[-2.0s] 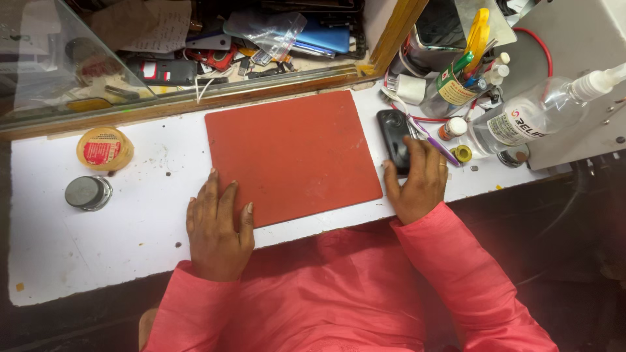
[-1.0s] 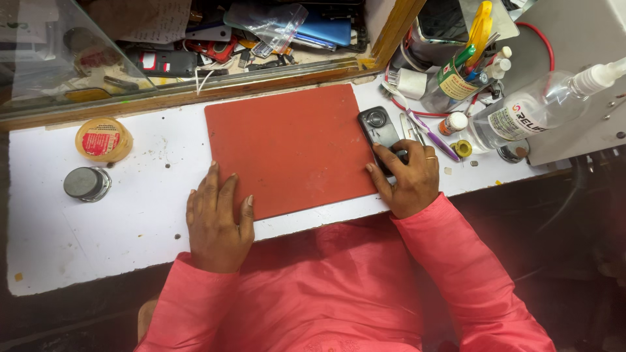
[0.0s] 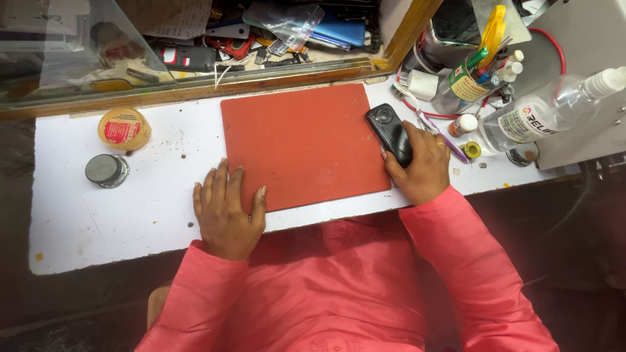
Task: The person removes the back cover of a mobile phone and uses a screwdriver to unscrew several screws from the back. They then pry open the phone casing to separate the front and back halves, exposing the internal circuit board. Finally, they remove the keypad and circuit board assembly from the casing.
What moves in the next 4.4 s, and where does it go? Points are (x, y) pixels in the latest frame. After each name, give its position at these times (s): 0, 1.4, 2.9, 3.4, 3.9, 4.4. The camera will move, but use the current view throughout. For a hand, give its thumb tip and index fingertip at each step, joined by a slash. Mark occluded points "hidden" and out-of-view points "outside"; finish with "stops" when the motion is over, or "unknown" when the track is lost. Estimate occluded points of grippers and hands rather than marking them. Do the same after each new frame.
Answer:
black mobile phone: (390, 135) (304, 173) (304, 173) (303, 179) stops
black phone back cover: (395, 143) (316, 171) (316, 171) (311, 178) (401, 158) (394, 125)
left hand: (261, 190)/(240, 170) (276, 204)/(238, 163) (278, 210)/(260, 162) (282, 205)/(264, 155) (278, 206)/(263, 160) (277, 206)/(263, 161)
right hand: (386, 156)/(405, 123) (372, 184)/(383, 158) (345, 201)/(342, 168) (320, 202)/(307, 173) (388, 174)/(403, 151) (381, 143)/(399, 119)

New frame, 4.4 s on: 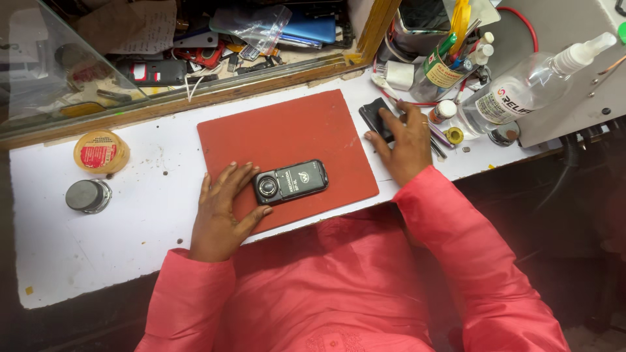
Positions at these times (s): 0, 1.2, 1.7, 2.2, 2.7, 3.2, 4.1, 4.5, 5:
long silver tweezers: (392, 137) (392, 137) (392, 137) (392, 137) (392, 137) (417, 129) (408, 124) (410, 125) (420, 141)
right hand: (368, 135)/(383, 110) (478, 65)/(475, 55) (393, 130)/(381, 121) (333, 170)/(329, 161) (473, 127)/(481, 124) (430, 153)/(440, 142) (421, 140)/(420, 130) (428, 144)/(425, 127) (424, 150)/(421, 141)

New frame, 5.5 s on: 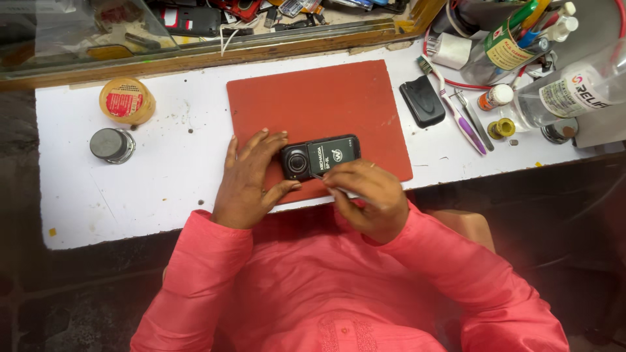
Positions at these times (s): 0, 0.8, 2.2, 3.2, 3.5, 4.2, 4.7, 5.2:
black mobile phone: (320, 157) (317, 158) (320, 116) (332, 119) stops
black phone battery: (332, 154) (332, 154) (326, 129) (334, 132) (334, 132) (336, 132) stops
long silver tweezers: (337, 184) (374, 134) (412, 142) (413, 102) (416, 98) (411, 99) (411, 105) (409, 105)
left hand: (300, 187)/(284, 140) (297, 185)/(283, 141) (304, 86)/(314, 67) (321, 82)/(331, 72) (320, 83)/(330, 72) (323, 84)/(334, 71) (323, 88)/(333, 74) (325, 95)/(333, 80)
right hand: (334, 186)/(330, 180) (356, 149)/(345, 141) (382, 150)/(390, 138) (387, 111)/(400, 97) (391, 116)/(402, 97) (402, 108)/(404, 93) (396, 109)/(393, 101) (396, 107)/(388, 101)

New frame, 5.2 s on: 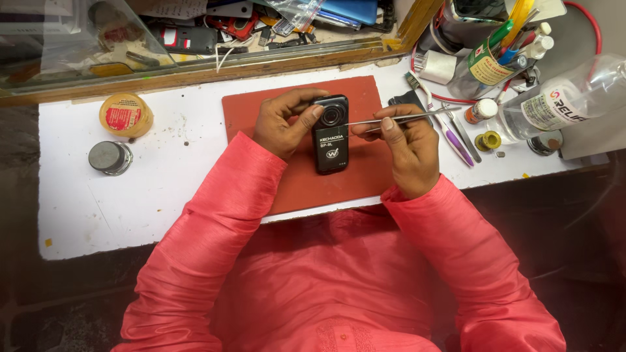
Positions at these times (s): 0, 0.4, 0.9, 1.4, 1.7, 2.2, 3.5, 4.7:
black mobile phone: (331, 134) (328, 132) (319, 135) (315, 136) (310, 140) (308, 160) (308, 162) (306, 165)
black phone battery: (333, 148) (335, 156) (349, 144) (367, 155) (366, 154) (361, 156) (412, 103) (412, 103)
long silver tweezers: (401, 118) (412, 115) (417, 112) (427, 106) (402, 146) (361, 159) hidden hidden
left hand: (319, 108)/(327, 94) (321, 107)/(326, 90) (312, 101)/(303, 92) (301, 107)/(302, 97) (295, 111)/(291, 102) (290, 185)/(279, 138) (293, 183)/(284, 147) (290, 189)/(280, 148)
right hand: (388, 120)/(381, 114) (400, 119)/(391, 120) (412, 107)/(408, 108) (410, 102)/(410, 108) (381, 137)/(388, 134) (374, 165)/(356, 145) (484, 90)/(487, 77) (497, 124)/(497, 120)

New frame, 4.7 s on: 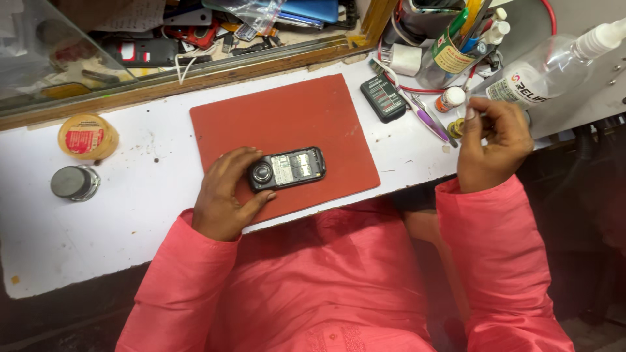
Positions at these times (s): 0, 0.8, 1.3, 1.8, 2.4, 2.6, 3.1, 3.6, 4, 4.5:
black mobile phone: (287, 169) (290, 170) (287, 173) (288, 171) (295, 170) (295, 170) (296, 174) (300, 178) (302, 179) (305, 183)
gray precision screwdriver: hidden hidden hidden hidden hidden (489, 43) (502, 75) (365, 146) (370, 143) (334, 143)
left hand: (273, 195)/(259, 154) (276, 196)/(260, 154) (274, 200)/(261, 156) (274, 199)/(262, 154) (283, 199)/(267, 152) (284, 198)/(269, 151) (284, 204)/(271, 155) (287, 214)/(270, 159) (289, 210)/(275, 163) (292, 217)/(278, 165)
right hand: (468, 110)/(469, 107) (441, 125)/(443, 114) (484, 106)/(483, 97) (490, 48)/(491, 37) (498, 48)/(479, 44) (497, 49)/(486, 38) (494, 88)/(500, 60) (373, 142)/(369, 120) (360, 152)/(381, 125) (326, 157)/(347, 126)

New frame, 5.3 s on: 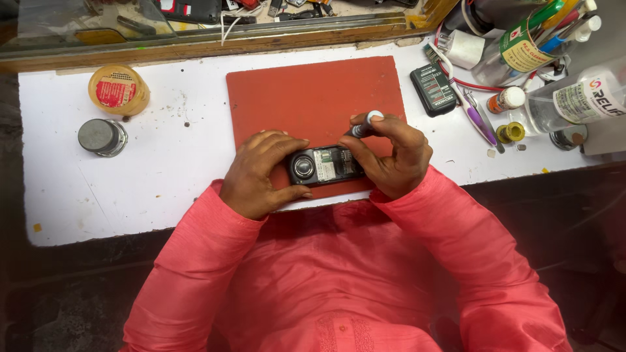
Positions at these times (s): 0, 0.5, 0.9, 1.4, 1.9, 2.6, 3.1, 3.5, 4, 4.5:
gray precision screwdriver: (362, 128) (360, 128) (344, 128) (343, 130) (344, 129) (346, 132) (352, 129) (355, 140) (335, 146) (361, 132)
left hand: (310, 198)/(303, 142) (311, 194)/(304, 141) (311, 193)/(305, 140) (309, 193)/(304, 139) (310, 193)/(304, 138) (308, 191)/(302, 138) (308, 191)/(302, 135) (308, 179)/(298, 131) (291, 151)/(288, 144) (215, 113)/(214, 116)
right hand: (345, 143)/(377, 121) (343, 142)/(350, 116) (333, 130)/(338, 116) (340, 132)/(323, 122) (337, 133)/(339, 113) (343, 144)/(338, 119) (345, 137)/(346, 123) (378, 149)/(366, 142) (346, 158)/(352, 145) (365, 143)/(379, 128)

